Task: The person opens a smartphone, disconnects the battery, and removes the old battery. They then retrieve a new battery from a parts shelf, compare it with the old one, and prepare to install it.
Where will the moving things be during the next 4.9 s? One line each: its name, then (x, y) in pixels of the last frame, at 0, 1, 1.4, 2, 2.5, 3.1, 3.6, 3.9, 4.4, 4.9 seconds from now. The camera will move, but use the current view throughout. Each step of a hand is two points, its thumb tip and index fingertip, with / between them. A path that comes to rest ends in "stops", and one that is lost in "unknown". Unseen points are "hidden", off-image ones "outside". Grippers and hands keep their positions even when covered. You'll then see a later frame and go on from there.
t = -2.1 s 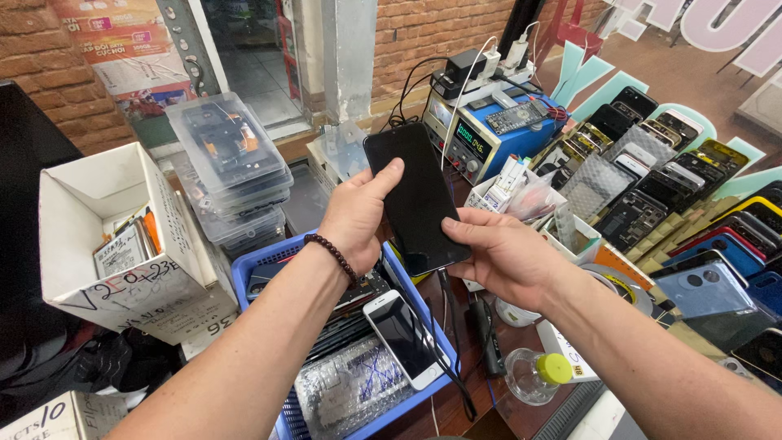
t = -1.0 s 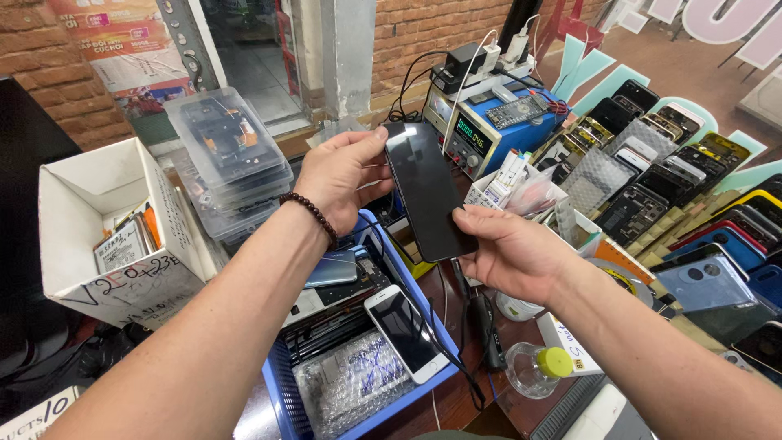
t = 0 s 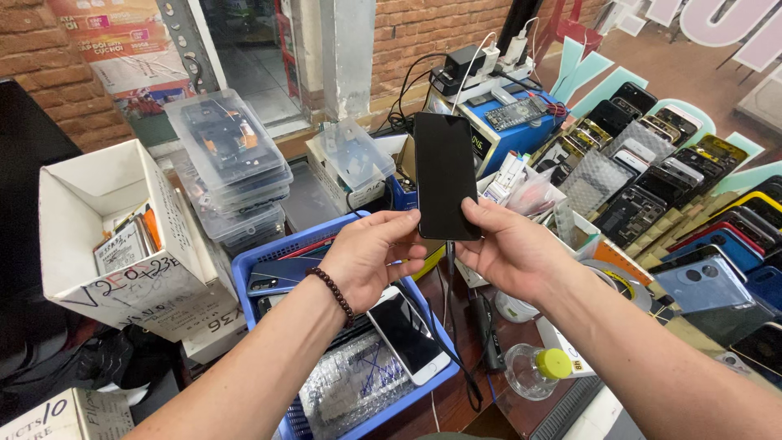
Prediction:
black smartphone with open back: (446, 176) (444, 192) (426, 192) (427, 188) (424, 195) (410, 211) (403, 219) (415, 205) (422, 208) (442, 187)
left hand: (412, 215)/(416, 221) (415, 221)/(420, 229) (391, 171)/(396, 199) (410, 207)/(406, 229) (372, 169)/(377, 193) (401, 130)/(373, 147) (380, 135)/(375, 158) (435, 169)/(364, 118) (434, 166)/(381, 137) (435, 216)/(382, 186)
right hand: (471, 201)/(457, 198) (467, 214)/(455, 215) (451, 217)/(438, 219) (456, 212)/(441, 212) (457, 220)/(442, 217) (437, 239)/(425, 230) (428, 247)/(426, 240) (431, 227)/(422, 219) (435, 226)/(424, 218) (470, 206)/(458, 207)

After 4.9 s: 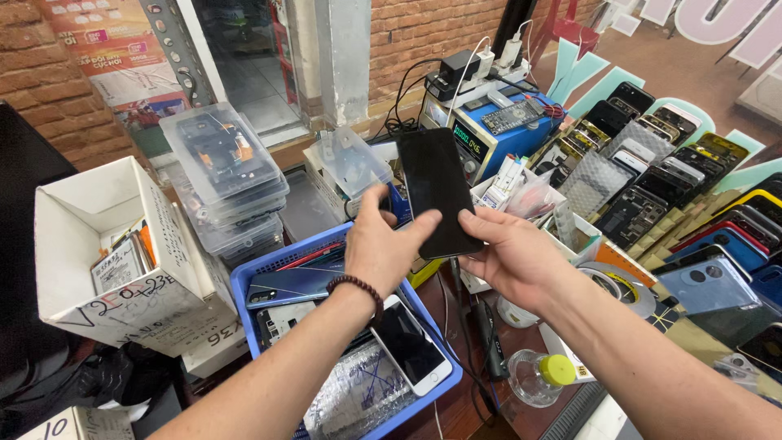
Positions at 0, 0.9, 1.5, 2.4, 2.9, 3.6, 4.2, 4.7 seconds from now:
black smartphone with open back: (439, 193) (430, 203) (450, 188) (399, 201) (373, 178) (387, 194) (388, 191) (381, 181)
black charging cable: (464, 348) (464, 348) (464, 348) (464, 348) (483, 340) (496, 318) stops
left hand: (433, 222)/(379, 193) (394, 144)/(364, 144) (420, 253)/(411, 244) (387, 197)/(409, 198) (394, 197)/(384, 178) (389, 196)/(401, 191) (391, 196)/(402, 195) (399, 197)/(407, 191)
right hand: (467, 212)/(456, 212) (462, 226)/(448, 227) (476, 212)/(464, 211) (449, 221)/(442, 208) (429, 236)/(439, 242) (438, 205)/(437, 234) (435, 207)/(434, 235) (437, 217)/(442, 242)

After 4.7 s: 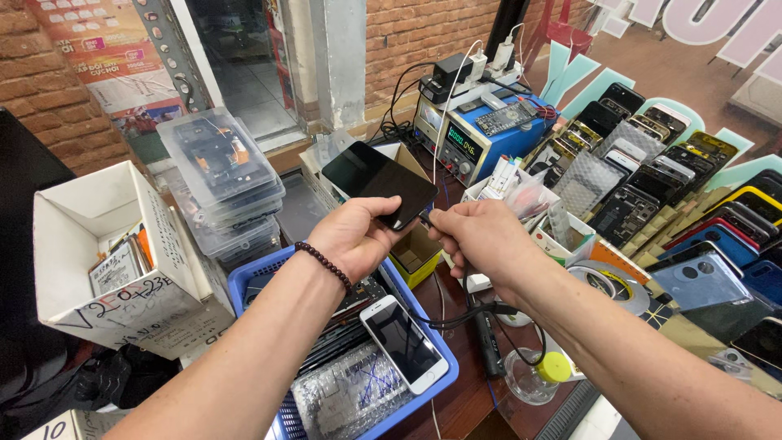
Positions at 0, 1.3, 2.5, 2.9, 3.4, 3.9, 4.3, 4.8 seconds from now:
black smartphone with open back: (378, 183) (386, 201) (414, 223) (413, 230) (419, 234) (421, 235) (418, 234) (414, 231)
black charging cable: (494, 309) (483, 340) (464, 387) stops
left hand: (395, 199)/(403, 193) (390, 213)/(398, 207) (408, 202)/(417, 191) (400, 196)/(411, 192) (404, 202)/(417, 196) (408, 204)/(419, 196) (404, 202)/(416, 193) (406, 201)/(409, 188)
right hand: (433, 218)/(438, 242) (433, 227)/(425, 237) (424, 196)/(426, 168) (416, 194)/(419, 182) (414, 201)/(417, 188) (418, 203)/(417, 187) (414, 203)/(413, 188) (415, 197)/(414, 185)

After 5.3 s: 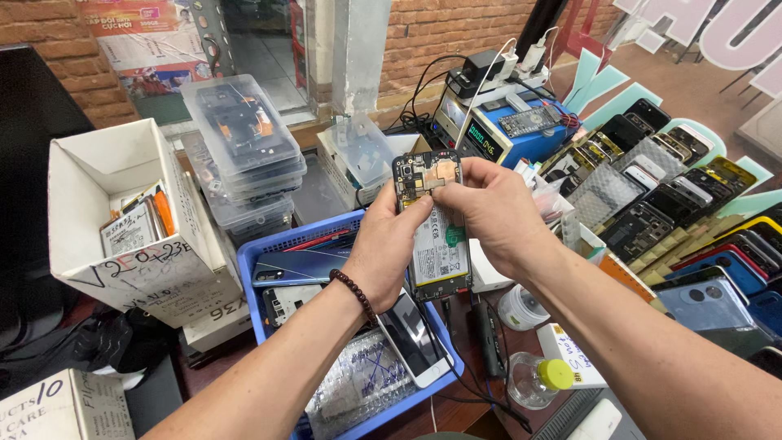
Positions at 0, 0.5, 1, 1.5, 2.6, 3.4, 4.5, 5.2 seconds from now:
black smartphone with open back: (433, 226) (426, 225) (430, 225) (423, 223) (429, 224) (419, 214) (404, 228) (333, 201)
black charging cable: (470, 385) (470, 385) (470, 385) (470, 385) (470, 385) (470, 385) (504, 396) (508, 381)
left hand: (429, 198)/(434, 182) (421, 193)/(427, 180) (424, 195)/(430, 180) (414, 192)/(420, 180) (425, 195)/(430, 180) (407, 185)/(412, 173) (425, 248)/(423, 227) (344, 178)/(358, 196)
right hand: (436, 191)/(435, 181) (431, 189)/(427, 177) (434, 189)/(427, 174) (439, 189)/(430, 175) (443, 188)/(438, 176) (439, 189)/(437, 178) (441, 268)/(422, 278) (428, 261)/(419, 256)

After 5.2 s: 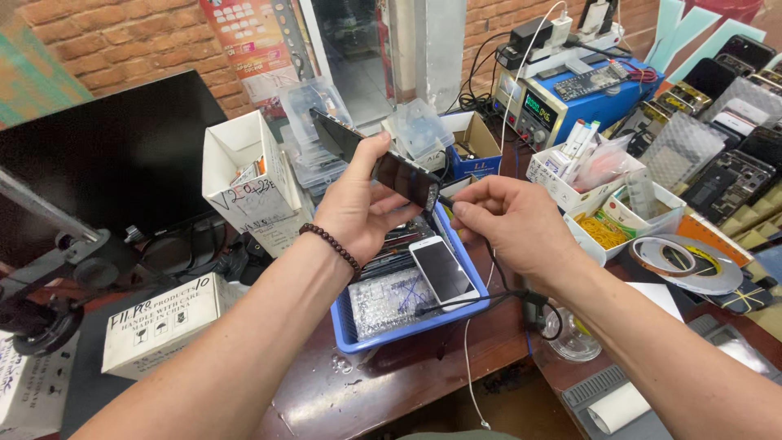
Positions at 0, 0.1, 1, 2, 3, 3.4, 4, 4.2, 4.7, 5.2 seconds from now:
black smartphone with open back: (376, 160) (378, 161) (395, 127) (386, 156) (371, 112) (356, 101) (415, 158) (428, 165) (494, 212) (671, 305)
black charging cable: (513, 295) (518, 290) (487, 294) (484, 318) (465, 286) (522, 213) (425, 212) stops
left hand: (380, 137)/(400, 158) (380, 137)/(401, 155) (396, 129)/(411, 132) (339, 115)/(419, 122) (313, 69)/(400, 79) (298, 61)/(387, 71) (394, 110)/(466, 130) (416, 110)/(485, 136) (497, 145)/(564, 200) (685, 214)/(744, 313)
right hand: (458, 208)/(453, 205) (463, 202)/(456, 200) (456, 205)/(451, 214) (422, 232)/(436, 207) (417, 203)/(426, 211) (516, 58)/(524, 61) (451, 131)/(463, 86) (472, 138)/(485, 95) (547, 199)/(551, 155) (724, 282)/(763, 237)

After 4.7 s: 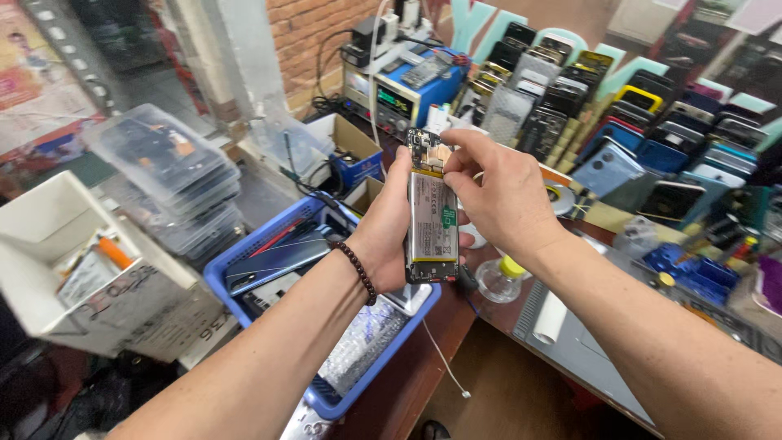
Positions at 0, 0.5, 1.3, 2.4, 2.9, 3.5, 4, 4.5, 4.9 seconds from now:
black smartphone with open back: (433, 208) (640, 242) outside (694, 260) (692, 272) (575, 345) (605, 346) (605, 346) hidden
left hand: (399, 143)/(469, 177) (554, 163)/(604, 221) (744, 201)/(765, 258) (625, 259)/(629, 255) (638, 268)/(642, 274) (544, 345)/(547, 339) (603, 301)/(593, 303) outside outside
right hand: (455, 180)/(446, 141) (589, 204)/(596, 165) (754, 236)/(758, 222) (603, 347)/(623, 309) (619, 343)/(620, 331) (628, 353)/(618, 356) (657, 315)/(646, 318) outside outside

